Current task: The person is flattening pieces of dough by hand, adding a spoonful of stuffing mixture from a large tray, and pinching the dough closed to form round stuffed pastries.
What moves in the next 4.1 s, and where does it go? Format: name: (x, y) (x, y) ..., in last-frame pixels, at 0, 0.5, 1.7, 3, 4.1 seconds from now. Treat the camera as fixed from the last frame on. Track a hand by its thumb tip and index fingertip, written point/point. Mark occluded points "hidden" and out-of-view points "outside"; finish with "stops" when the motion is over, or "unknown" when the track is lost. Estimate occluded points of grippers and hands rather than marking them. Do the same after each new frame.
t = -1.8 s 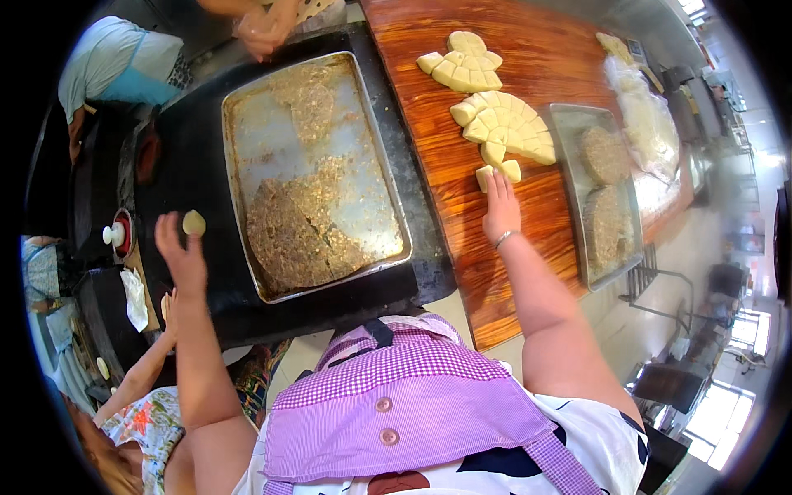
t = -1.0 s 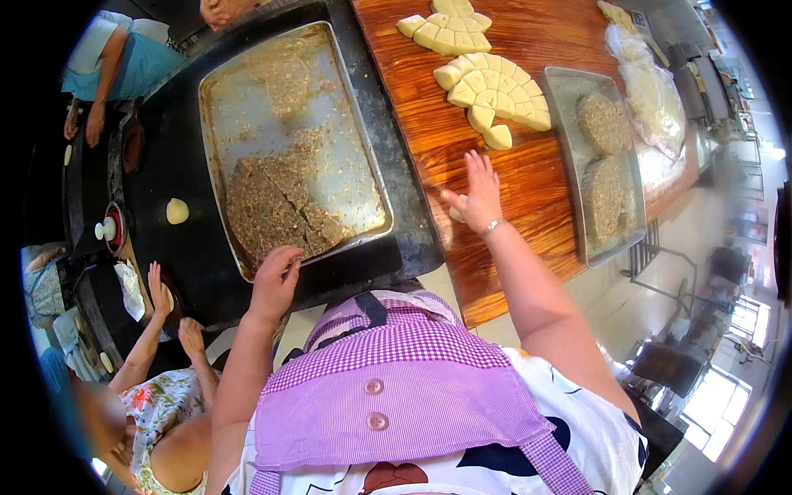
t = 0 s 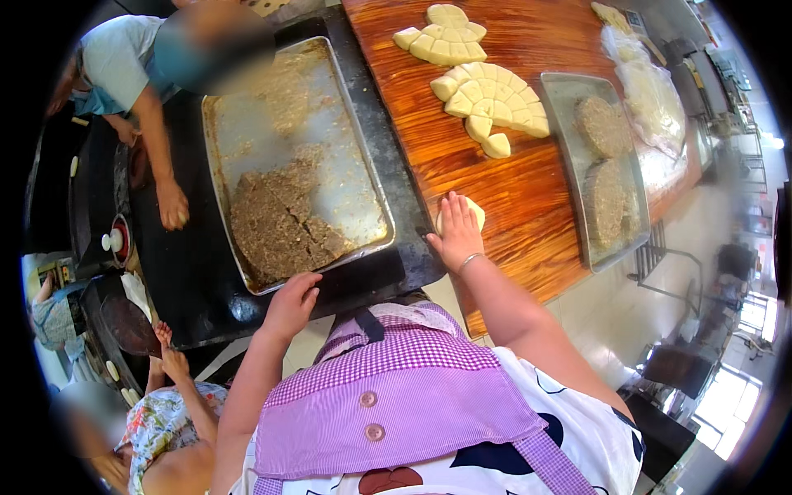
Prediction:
pale yellow dough piece: (462, 217) (454, 215) (277, 290) (293, 236) (291, 220)
lump of brown stuffing: hidden hidden (331, 222) (294, 234) (292, 222)
left hand: (315, 294)/(318, 280) (329, 270)/(332, 256) (243, 281)/(273, 263) (268, 220)/(295, 206) (264, 215)/(275, 196)
right hand: (429, 234)/(446, 199) (455, 213)/(459, 206) (322, 220)/(332, 209) (302, 256)/(286, 184) (315, 186)/(306, 180)

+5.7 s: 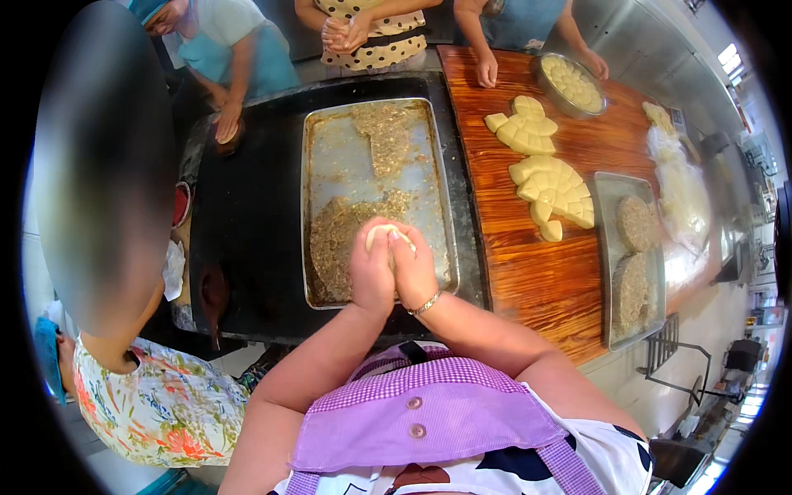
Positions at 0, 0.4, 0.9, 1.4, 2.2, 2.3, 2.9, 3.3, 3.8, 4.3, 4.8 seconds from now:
pale yellow dough piece: (389, 239) (389, 246) (401, 241) (400, 247) (404, 269) (415, 264) (432, 278) (422, 343) (427, 357) (396, 388) (342, 405)
lump of brown stuffing: hidden hidden hidden hidden (408, 257) (418, 253) (412, 275) (406, 297) (398, 326) (391, 339) hidden
left hand: (366, 232)/(373, 217) (369, 239)/(375, 223) (377, 235)/(388, 222) (384, 237)/(399, 224) (426, 295)/(408, 229) (433, 299)/(414, 227) (434, 265)/(400, 217) (445, 332)/(437, 253) (430, 352)/(426, 283) (424, 361)/(421, 307) (399, 357)/(385, 318)
right hand: (388, 234)/(384, 223) (381, 242)/(381, 223) (387, 241)/(390, 215) (401, 239)/(402, 225) (410, 263)/(400, 241) (415, 278)/(407, 241) (425, 265)/(424, 247) (445, 271)/(407, 266) (427, 285)/(385, 287) (418, 297)/(376, 301) (379, 324)/(349, 301)

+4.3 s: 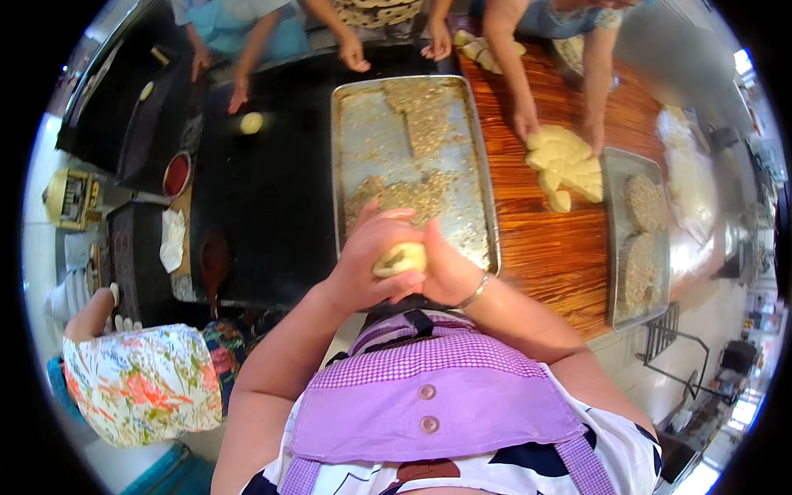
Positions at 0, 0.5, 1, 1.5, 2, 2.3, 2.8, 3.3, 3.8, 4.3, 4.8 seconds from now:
pale yellow dough piece: (401, 261) (348, 275) (343, 267) (207, 211) (243, 189) (243, 189) (243, 189) (243, 189) hidden hidden hidden
pale yellow dough piece: (561, 200) (561, 200) (561, 200) (561, 200) (561, 272) (555, 278) (546, 289) (538, 310) (531, 314) (534, 320) (537, 327)
left hand: (424, 281)/(424, 230) (400, 278)/(391, 234) (365, 243)/(366, 229) (190, 201)/(194, 192) (307, 205)/(302, 188) (361, 248)/(363, 229) (391, 269)/(398, 256) (381, 290)/(389, 279) (388, 288)/(397, 277) stops
right hand: (421, 218)/(382, 229) (386, 234)/(358, 225) (377, 217)/(345, 232) (457, 229)/(444, 235) (542, 288)/(567, 272) (533, 286)/(555, 275) (536, 311)/(552, 297) (524, 322)/(539, 298) (520, 324)/(536, 302) (518, 289)/(542, 278) (517, 299)/(539, 285)

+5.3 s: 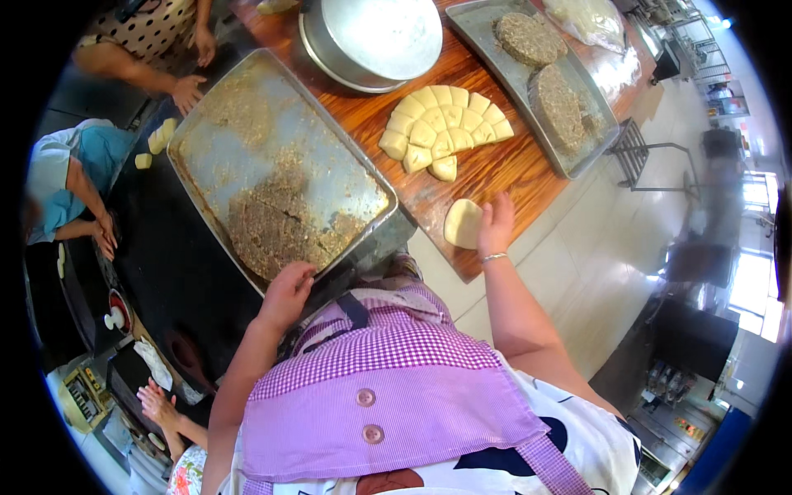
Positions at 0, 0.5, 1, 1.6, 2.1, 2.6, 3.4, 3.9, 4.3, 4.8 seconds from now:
pale yellow dough piece: (463, 224) (392, 233) (280, 290) (304, 279) (304, 238) (305, 237) (287, 225) (272, 218) (279, 209) (273, 203)
lump of brown stuffing: hidden hidden hidden (360, 208) (303, 235) (307, 234) (292, 232) (270, 222) (269, 211) (269, 200)
left hand: (310, 283)/(312, 271) (299, 247)/(326, 240) (239, 289)/(273, 265) (272, 279)/(292, 263) (261, 231)/(296, 208) (280, 229)/(291, 217) (268, 224)/(267, 208) (238, 220)/(254, 193) (247, 211)/(261, 191) (226, 218)/(251, 186)
right hand: (482, 213)/(495, 198) (397, 245)/(394, 223) (367, 231)/(334, 212) (372, 220)/(350, 195) (320, 261)/(290, 225) (311, 200)/(291, 215) (281, 207)/(271, 200) (268, 194)/(264, 183) (277, 195)/(270, 191) (262, 208)/(262, 182)

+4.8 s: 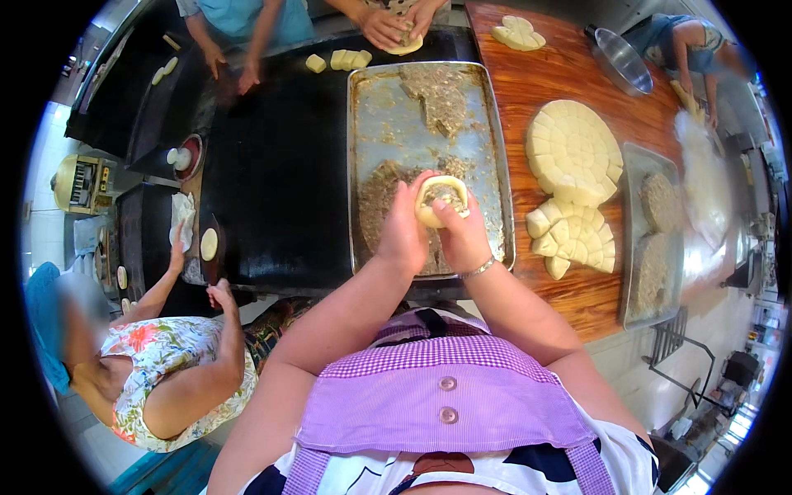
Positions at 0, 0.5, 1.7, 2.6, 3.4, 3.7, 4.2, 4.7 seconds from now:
pale yellow dough piece: (442, 202) (443, 205) (443, 231) (417, 223) (430, 249) (414, 264) (375, 250) (323, 214)
left hand: (397, 182)/(430, 173) (418, 206)/(426, 181) (424, 211)/(438, 209) (402, 208)/(420, 190) (446, 260)/(433, 221) (422, 263)/(425, 239) (371, 246)/(375, 225) (297, 196)/(308, 186)
right hand: (439, 202)/(445, 180) (449, 197)/(442, 186) (431, 237)/(436, 201) (446, 203)/(426, 182) (447, 203)/(410, 215) (432, 202)/(392, 219) (397, 199)/(364, 199) (410, 201)/(398, 203)

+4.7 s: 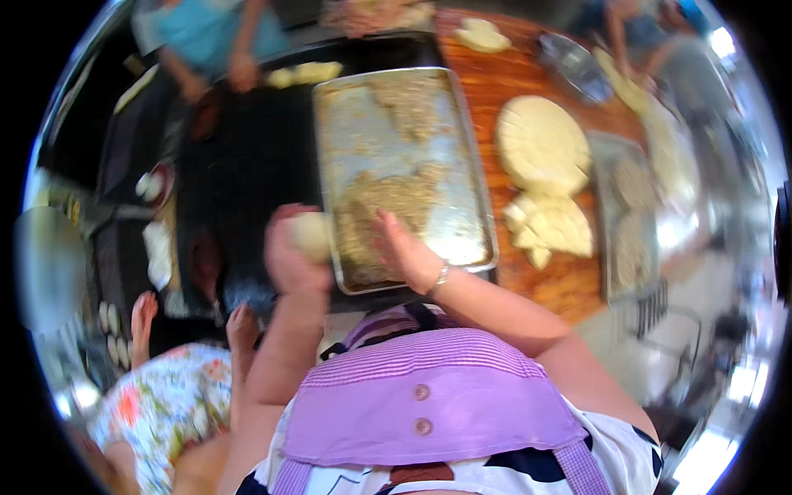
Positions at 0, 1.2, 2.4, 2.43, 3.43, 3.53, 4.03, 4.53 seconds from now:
pale yellow dough piece: (540, 257) (531, 302) hidden hidden (519, 298) (521, 299) (413, 272) (367, 288)
left hand: (281, 221)/(290, 208) (394, 261)/(400, 241) (397, 270)/(403, 260) (398, 269)/(404, 259) (399, 271)/(409, 259) (400, 272)/(408, 260) (389, 240)/(431, 245) (337, 265)/(370, 257)
right hand: (395, 214)/(380, 215) (519, 307)/(539, 301) (521, 273)/(541, 263) (519, 273)/(539, 263) (535, 306)/(554, 305) (524, 311)/(536, 310) (446, 279)/(445, 266) (445, 180)/(416, 167)

